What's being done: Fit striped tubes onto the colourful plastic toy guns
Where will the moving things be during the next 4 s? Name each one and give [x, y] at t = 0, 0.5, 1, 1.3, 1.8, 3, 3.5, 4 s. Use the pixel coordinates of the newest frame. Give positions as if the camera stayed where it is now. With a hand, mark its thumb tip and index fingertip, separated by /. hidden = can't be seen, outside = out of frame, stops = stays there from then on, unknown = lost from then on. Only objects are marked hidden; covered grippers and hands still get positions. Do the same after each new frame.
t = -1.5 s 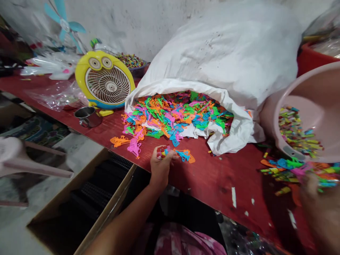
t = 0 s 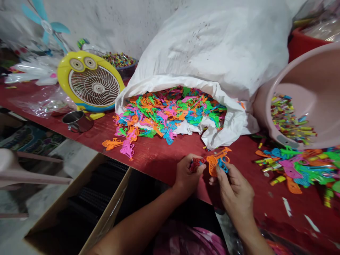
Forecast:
bunch of striped tubes: [196, 164] [202, 168] [161, 151] [160, 151] [184, 155] [196, 165] [189, 155] [191, 148]
orange and blue toy guns: [218, 161] [251, 162] [295, 163] [295, 163] [295, 163] [295, 163] hidden hidden
blue and pink toy guns: [169, 135] [169, 135] [169, 135] [167, 135] [201, 153] [221, 160] [291, 164] hidden
left hand: [205, 165]/[203, 163] [205, 168]/[205, 163] [172, 148]/[167, 147] [171, 148]/[168, 150] [194, 154]/[189, 156] [211, 168]/[209, 166] [201, 156]/[197, 152] [202, 148]/[197, 147]

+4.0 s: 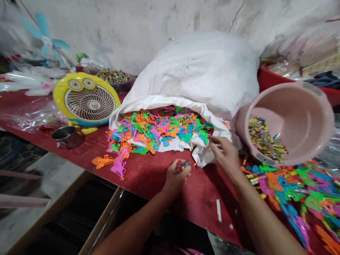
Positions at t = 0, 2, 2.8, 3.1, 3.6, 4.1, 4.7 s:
bunch of striped tubes: [182, 166] [179, 163] [169, 172] [170, 173] [173, 174] [173, 167] [191, 181]
pink and green toy guns: hidden hidden hidden [189, 163] [188, 171] [192, 173] [207, 195]
green toy guns: hidden hidden hidden hidden [194, 168] [200, 174] [220, 175]
left hand: [191, 167]/[187, 165] [188, 157]/[184, 161] [176, 170]/[174, 169] [178, 172]/[175, 171] [181, 173]/[177, 174] [185, 171]/[179, 168] [206, 190]/[198, 189]
right hand: [212, 143]/[209, 137] [182, 119]/[183, 115] [195, 153]/[194, 141] [204, 167]/[203, 154] [197, 175]/[200, 176] [206, 184]/[206, 187] [208, 193]/[200, 183]

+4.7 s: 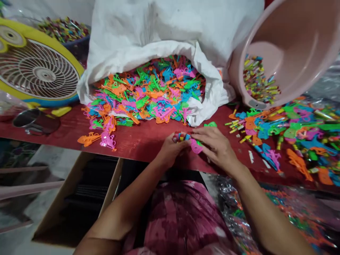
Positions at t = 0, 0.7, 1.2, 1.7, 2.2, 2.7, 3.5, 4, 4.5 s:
bunch of striped tubes: [181, 137] [187, 137] [187, 135] [186, 137] [188, 138] [196, 146] [173, 132] [172, 131] [170, 130]
pink and green toy guns: [197, 145] [206, 136] [200, 141] [211, 137] [206, 137] [213, 138] [314, 109] hidden hidden
green and pink toy guns: hidden hidden hidden hidden hidden hidden hidden [184, 113] [185, 126]
left hand: [195, 141]/[189, 142] [199, 137]/[195, 136] [197, 136]/[193, 136] [198, 136]/[194, 135] [198, 138]/[195, 137] [201, 143]/[202, 141] [185, 131]/[181, 129] [182, 129]/[180, 125] [183, 125]/[181, 126]
right hand: [198, 143]/[190, 137] [204, 141]/[202, 138] [209, 144]/[205, 128] [211, 139]/[208, 139] [206, 142]/[204, 144] [208, 139]/[210, 149] [298, 105]/[315, 104] [184, 117]/[188, 114] [188, 135]/[191, 137]

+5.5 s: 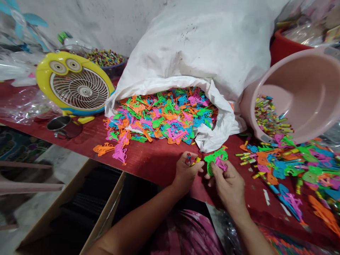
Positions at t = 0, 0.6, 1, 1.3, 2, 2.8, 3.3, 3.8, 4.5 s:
bunch of striped tubes: [192, 160] [194, 166] [193, 164] [198, 166] [181, 152] [180, 152] [184, 152] [189, 155] [191, 157]
green and pink toy guns: [215, 161] [212, 162] [211, 163] [212, 160] [284, 140] stops
blue and pink toy guns: hidden hidden hidden hidden hidden [200, 144] [205, 154] [206, 155] [203, 162]
left hand: [205, 163]/[198, 160] [204, 165]/[198, 164] [200, 165]/[197, 165] [201, 166]/[201, 165] [191, 151]/[188, 149] [188, 151]/[186, 150] [194, 152]/[190, 152] [200, 155]/[196, 155] [202, 159]/[196, 158]
right hand: [211, 164]/[211, 167] [210, 165]/[210, 169] [208, 167]/[208, 172] [209, 164]/[209, 168] [286, 144]/[297, 135] [204, 146]/[203, 141] [209, 160]/[208, 158] [207, 162]/[208, 164] [210, 167]/[206, 162]

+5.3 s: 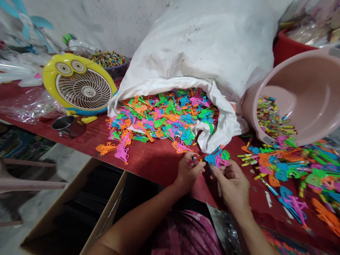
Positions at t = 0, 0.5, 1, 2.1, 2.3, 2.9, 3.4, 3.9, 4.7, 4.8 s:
bunch of striped tubes: [194, 161] [196, 165] [187, 156] [201, 163] [199, 164] [201, 165] [200, 165] [202, 169] [185, 155] [180, 155]
green toy guns: [225, 154] [225, 154] [225, 154] [222, 163] [216, 166] [221, 160] [220, 163] [220, 160] [339, 156] [314, 150]
blue and pink toy guns: [216, 159] [212, 158] [323, 150] hidden hidden hidden hidden hidden hidden hidden
left hand: [205, 163]/[200, 160] [200, 167]/[201, 165] [196, 155]/[194, 152] [210, 164]/[208, 162] [210, 165]/[209, 164] [210, 166]/[208, 161] [209, 166]/[208, 162] [209, 169]/[212, 163] [196, 155]/[193, 153] [188, 153]/[187, 158]
right hand: [212, 164]/[216, 165] [208, 165]/[212, 165] [306, 150]/[315, 155] [231, 166]/[226, 164] [218, 170]/[218, 164] [217, 164]/[224, 163] [214, 166]/[219, 164] [216, 163]/[219, 165] [333, 150]/outside [294, 150]/[311, 141]

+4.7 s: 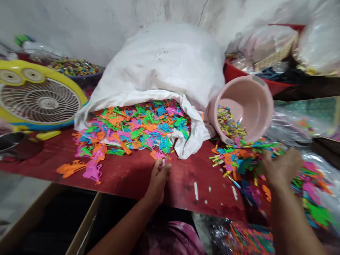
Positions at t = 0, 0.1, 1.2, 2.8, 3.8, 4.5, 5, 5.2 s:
bunch of striped tubes: [162, 164] [157, 164] [158, 162] [179, 172] hidden [160, 163] [165, 162] [169, 164]
green toy guns: [268, 149] [254, 146] hidden hidden hidden hidden hidden hidden
orange and pink toy guns: [158, 154] [158, 154] [170, 161] [193, 166] [270, 148] hidden hidden hidden
green and blue toy guns: hidden hidden hidden hidden hidden [165, 145] [177, 159] [182, 162]
left hand: [171, 162]/[170, 160] [165, 161]/[165, 166] [166, 159]/[164, 165] [185, 172]/[184, 180] [185, 171]/[185, 166] [166, 162]/[167, 159] [171, 160]/[172, 160] [178, 162]/[176, 168]
right hand: [265, 145]/[278, 142] [243, 148]/[252, 140] [182, 167]/[180, 160] [192, 172]/[192, 176] [265, 147]/[265, 153] [166, 148]/[167, 141] [178, 163]/[179, 162] [185, 165]/[182, 164]

